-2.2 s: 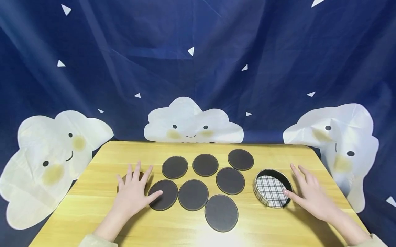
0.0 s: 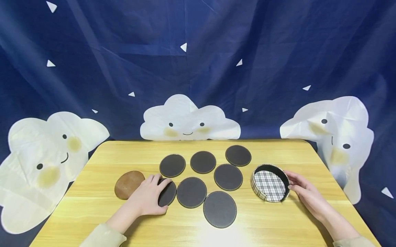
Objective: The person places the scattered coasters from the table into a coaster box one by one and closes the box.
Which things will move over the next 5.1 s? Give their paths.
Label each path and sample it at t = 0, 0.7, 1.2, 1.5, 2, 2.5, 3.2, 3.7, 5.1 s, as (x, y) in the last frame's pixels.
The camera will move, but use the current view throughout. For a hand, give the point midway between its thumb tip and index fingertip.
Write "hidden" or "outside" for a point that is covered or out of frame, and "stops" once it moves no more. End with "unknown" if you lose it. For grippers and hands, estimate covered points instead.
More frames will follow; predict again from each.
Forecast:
black round coaster: (163, 193) (164, 193) (163, 187) (172, 182) (191, 173) (209, 170) (251, 173) (271, 176) (276, 185)
left hand: (167, 194) (167, 196) (167, 188) (176, 184) (195, 178) (214, 174) (255, 178) (276, 185) (281, 192)

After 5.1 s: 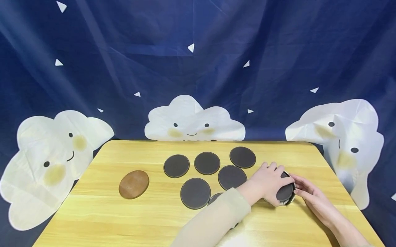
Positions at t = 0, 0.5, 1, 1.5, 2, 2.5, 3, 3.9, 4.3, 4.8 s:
left hand: (287, 195) (287, 194) (282, 187) (256, 171) (222, 157) (198, 157) (188, 163) (186, 165) stops

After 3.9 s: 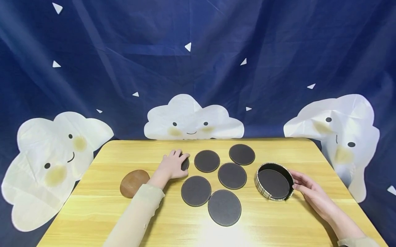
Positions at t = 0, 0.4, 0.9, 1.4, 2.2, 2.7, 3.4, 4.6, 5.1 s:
black round coaster: (183, 163) (184, 163) (182, 164) (187, 163) (209, 164) (222, 167) (249, 171) (282, 184) (282, 185)
left hand: (186, 164) (186, 164) (186, 164) (192, 164) (215, 164) (228, 167) (257, 174) (287, 188) (289, 188)

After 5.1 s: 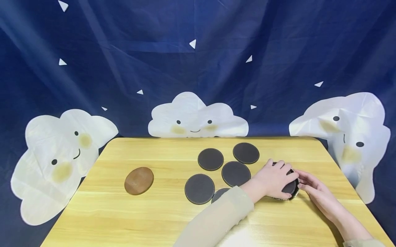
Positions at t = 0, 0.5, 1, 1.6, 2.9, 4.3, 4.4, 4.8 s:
black round coaster: (287, 185) (286, 185) (284, 185) (279, 183) stops
left hand: (294, 188) (293, 187) (290, 182) (273, 172) (226, 158) (221, 160) stops

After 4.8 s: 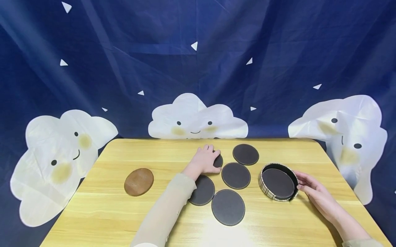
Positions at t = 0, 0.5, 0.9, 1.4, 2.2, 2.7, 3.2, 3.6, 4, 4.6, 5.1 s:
black round coaster: (217, 161) (220, 161) (231, 161) (248, 165) (274, 175) (284, 183) (286, 184) (287, 185) (287, 185) (286, 186) (279, 182)
left hand: (220, 161) (224, 161) (235, 162) (253, 166) (280, 179) (291, 187) (291, 189) (292, 189) (292, 190) (291, 187) (283, 185)

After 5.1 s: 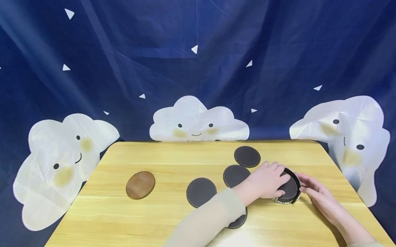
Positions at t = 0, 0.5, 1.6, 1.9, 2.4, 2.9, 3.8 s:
left hand: (286, 187) (276, 190) (236, 189) (225, 189) (215, 195) (213, 197) (212, 197)

